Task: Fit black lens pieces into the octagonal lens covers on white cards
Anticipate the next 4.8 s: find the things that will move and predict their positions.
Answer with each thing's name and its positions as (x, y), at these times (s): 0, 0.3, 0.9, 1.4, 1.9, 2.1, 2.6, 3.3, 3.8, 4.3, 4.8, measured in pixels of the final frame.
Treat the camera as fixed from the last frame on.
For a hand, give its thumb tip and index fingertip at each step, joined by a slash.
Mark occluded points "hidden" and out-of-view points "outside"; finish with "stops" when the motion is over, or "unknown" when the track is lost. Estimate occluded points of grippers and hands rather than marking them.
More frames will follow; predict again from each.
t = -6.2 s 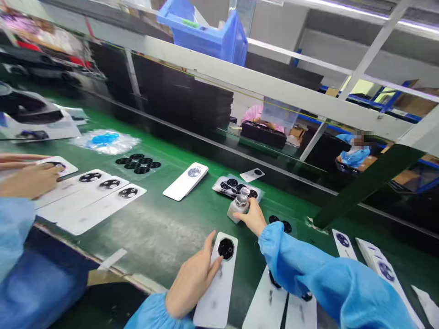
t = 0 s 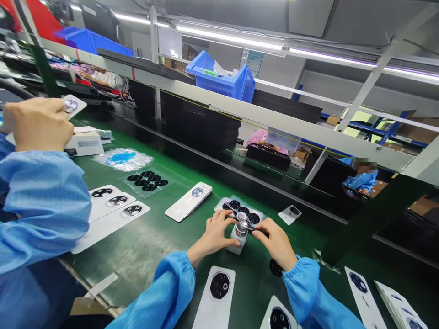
white card with octagonal lens cover: (215, 303) (215, 303) (215, 303) (215, 303) (213, 328) (213, 328) outside outside outside (229, 327) (226, 322)
black tweezers: (252, 227) (252, 229) (256, 230) (256, 229) (268, 256) (267, 267) (261, 282) (263, 280) (264, 280) (263, 281) (268, 249)
left hand: (238, 244)/(238, 225) (238, 246)/(237, 226) (240, 243)/(239, 227) (238, 244)/(237, 224) (211, 314)/(222, 273) (213, 309)/(221, 274) (233, 309)/(231, 277) (236, 307)/(234, 275) (238, 301)/(234, 271) (236, 296)/(233, 268) (232, 291)/(231, 264)
right hand: (256, 231)/(255, 234) (257, 232)/(255, 233) (259, 233)/(258, 237) (258, 231)/(258, 233) (266, 256)/(267, 260) (265, 267)/(264, 272) (262, 283)/(261, 290) (265, 282)/(263, 289) (266, 281)/(265, 289) (267, 282)/(266, 289) (266, 250)/(265, 253)

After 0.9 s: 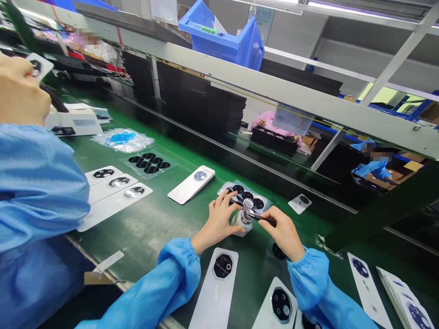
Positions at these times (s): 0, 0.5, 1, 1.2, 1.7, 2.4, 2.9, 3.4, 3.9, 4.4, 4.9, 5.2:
white card with octagonal lens cover: (215, 291) (215, 291) (216, 304) (216, 303) (229, 321) (232, 320) (231, 316) (231, 309) (228, 304) (216, 297) (221, 300) (226, 302)
black tweezers: (259, 217) (260, 215) (272, 243) (270, 254) (264, 268) (266, 266) (267, 267) (267, 267) (272, 237) (256, 215) (258, 234) (249, 259)
left hand: (243, 227)/(242, 212) (241, 228)/(240, 209) (214, 292)/(224, 256) (216, 288)/(224, 257) (236, 293)/(234, 262) (239, 293)/(236, 260) (240, 288)/(236, 257) (238, 283)/(235, 253) (234, 278)/(233, 249) (227, 253)/(229, 244) (231, 245)/(237, 245) (231, 248)/(241, 246)
right hand: (263, 220)/(261, 223) (262, 218)/(262, 220) (270, 243)/(270, 247) (268, 254)/(267, 258) (265, 269)/(264, 275) (268, 268)/(266, 274) (269, 267)/(268, 275) (270, 269)/(269, 275) (271, 238)/(269, 240) (257, 218)/(256, 220) (258, 235)/(257, 238) (252, 260)/(249, 264)

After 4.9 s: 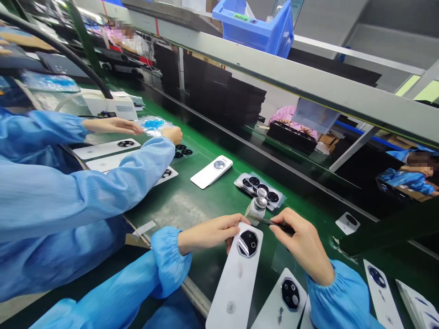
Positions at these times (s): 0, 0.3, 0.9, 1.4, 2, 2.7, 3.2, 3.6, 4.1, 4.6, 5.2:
white card with octagonal lens cover: (237, 276) (240, 279) (240, 280) (237, 278) (235, 271) (237, 274) (238, 277) (237, 276) (236, 276) (233, 274) (232, 266)
black tweezers: (274, 224) (265, 245) (263, 244) (267, 240) (274, 206) (268, 245) (265, 256) (266, 256) (273, 255) (283, 223) (276, 206)
left hand: (248, 229)/(252, 231) (248, 232)/(257, 233) (248, 234)/(257, 235) (248, 233)/(256, 236) (242, 227)/(252, 229) (243, 228)/(252, 227) (246, 230)/(254, 228) (246, 228)/(253, 227) (248, 226)/(252, 227) (246, 226)/(250, 227) (242, 220)/(245, 219)
right hand: (275, 225)/(273, 227) (268, 246)/(265, 249) (267, 246)/(264, 248) (270, 240)/(266, 244) (275, 210)/(275, 212) (271, 245)/(268, 250) (269, 258)/(264, 262) (270, 259)/(266, 263) (275, 258)/(272, 261) (281, 226)/(279, 228) (275, 210)/(274, 212)

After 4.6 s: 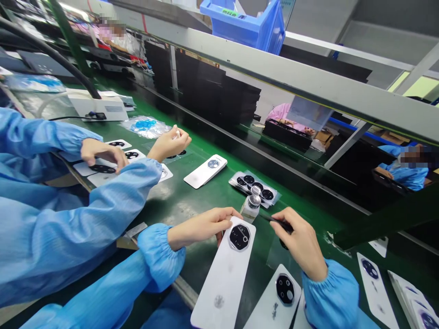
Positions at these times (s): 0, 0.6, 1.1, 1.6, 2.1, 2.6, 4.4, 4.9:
white card with octagonal lens cover: (226, 272) (224, 264) (227, 268) (226, 269) (225, 272) (225, 272) (243, 240) (243, 240)
black tweezers: (276, 220) (269, 203) (263, 243) (265, 243) (267, 240) (275, 230) (351, 320) (401, 318)
left hand: (239, 224)/(243, 224) (235, 218)/(238, 217) (238, 222)/(241, 220) (238, 222)/(241, 221) (239, 223)/(241, 222) (242, 224)/(244, 224) unknown
right hand: (274, 223)/(273, 225) (269, 208)/(268, 209) (265, 244)/(263, 248) (268, 243)/(266, 248) (271, 240)/(269, 245) (275, 232)/(273, 235) (342, 318)/(340, 309) unknown

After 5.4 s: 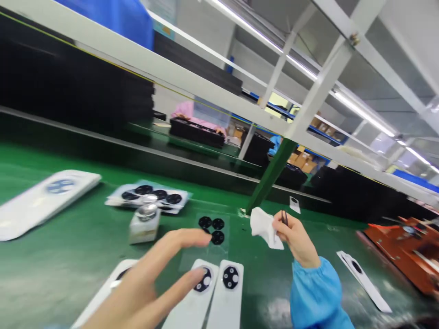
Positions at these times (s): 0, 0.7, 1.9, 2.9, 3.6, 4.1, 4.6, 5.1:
white card with octagonal lens cover: (106, 288) (106, 288) (106, 288) (106, 288) (106, 288) (106, 288) (105, 324) (82, 317)
black tweezers: (285, 219) (210, 239) (200, 238) (173, 247) (166, 249) (176, 258) (185, 265) (184, 257)
white wiping cloth: (265, 228) (150, 265) (136, 257) (111, 250) (128, 256) (124, 270) (152, 273) (155, 267)
left hand: (198, 269)/(198, 239) (152, 238)/(160, 234) (141, 249)/(140, 248) (142, 239)/(148, 238) (150, 248)/(148, 248) (150, 262)/(151, 256) (113, 324)/(130, 275) outside/(110, 284)
right hand: (272, 220)/(274, 225) (192, 245)/(190, 243) (176, 246)/(180, 242) (171, 252)/(164, 258) (157, 250)/(154, 253) (148, 259)/(149, 264) (163, 274)/(160, 276) (164, 268)/(161, 271)

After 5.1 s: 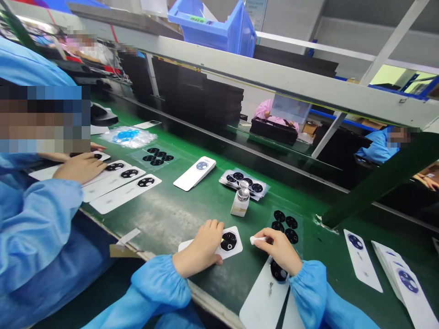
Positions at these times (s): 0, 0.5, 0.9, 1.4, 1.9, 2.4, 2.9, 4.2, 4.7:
white card with octagonal lens cover: (214, 247) (213, 247) (227, 251) (232, 257) (233, 266) (236, 268) (237, 262) (237, 271) (238, 271)
left hand: (216, 260)/(225, 234) (222, 263)/(229, 233) (242, 273)/(247, 220) (250, 282)/(257, 226) (254, 293)/(263, 235) (253, 293)/(266, 237) (256, 296)/(258, 248) (258, 288)/(260, 264) (259, 287)/(261, 262)
right hand: (256, 241)/(253, 242) (257, 236)/(254, 237) (254, 243)/(252, 247) (256, 252)/(253, 256) (260, 268)/(261, 270) (263, 267)/(256, 270) (260, 254)/(259, 265) (261, 266)/(262, 280) (262, 266)/(258, 280)

